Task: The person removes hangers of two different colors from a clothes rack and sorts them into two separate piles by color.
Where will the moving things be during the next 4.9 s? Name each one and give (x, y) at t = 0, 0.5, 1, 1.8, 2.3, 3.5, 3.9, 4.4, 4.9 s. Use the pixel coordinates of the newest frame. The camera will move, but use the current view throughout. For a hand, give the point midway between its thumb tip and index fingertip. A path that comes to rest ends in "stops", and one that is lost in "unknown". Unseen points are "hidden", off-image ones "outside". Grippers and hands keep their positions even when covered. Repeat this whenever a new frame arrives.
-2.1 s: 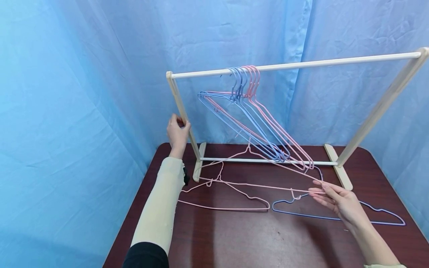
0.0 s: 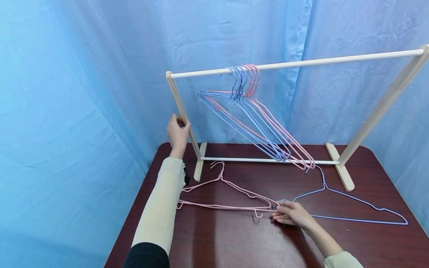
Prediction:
pink wire hanger: (261, 125) (261, 125) (261, 125) (261, 125) (261, 125) (267, 123) (277, 117) (287, 120) (288, 129)
right hand: (279, 206) (279, 210) (286, 203) (304, 178) (311, 167) (334, 156) (347, 155) (362, 160) (366, 166)

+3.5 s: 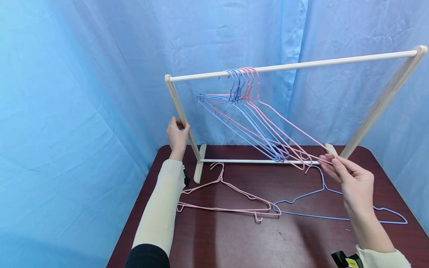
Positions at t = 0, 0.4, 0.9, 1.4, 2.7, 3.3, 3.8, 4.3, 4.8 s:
pink wire hanger: (265, 124) (275, 118) (284, 121) (286, 130) (267, 159) (257, 170) (243, 180) (232, 191) (225, 195)
right hand: (332, 156) (344, 155) (359, 159) (363, 166) (335, 181) (324, 184) (311, 189) (297, 195) (284, 198)

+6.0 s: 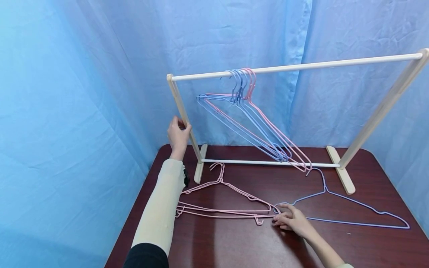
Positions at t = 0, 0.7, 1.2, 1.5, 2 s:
right hand: (280, 210) (291, 195) (309, 171) (312, 161) (313, 165)

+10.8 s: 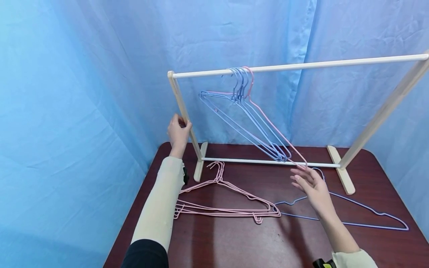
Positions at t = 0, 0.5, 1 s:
right hand: (297, 170) (303, 167) (315, 163)

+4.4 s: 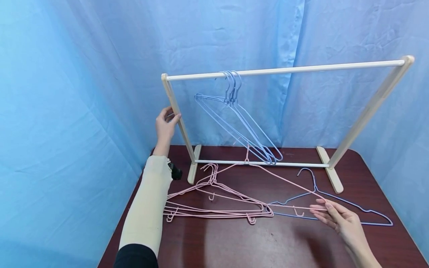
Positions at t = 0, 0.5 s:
pink wire hanger: (250, 186) (242, 191)
right hand: (324, 201) (314, 202)

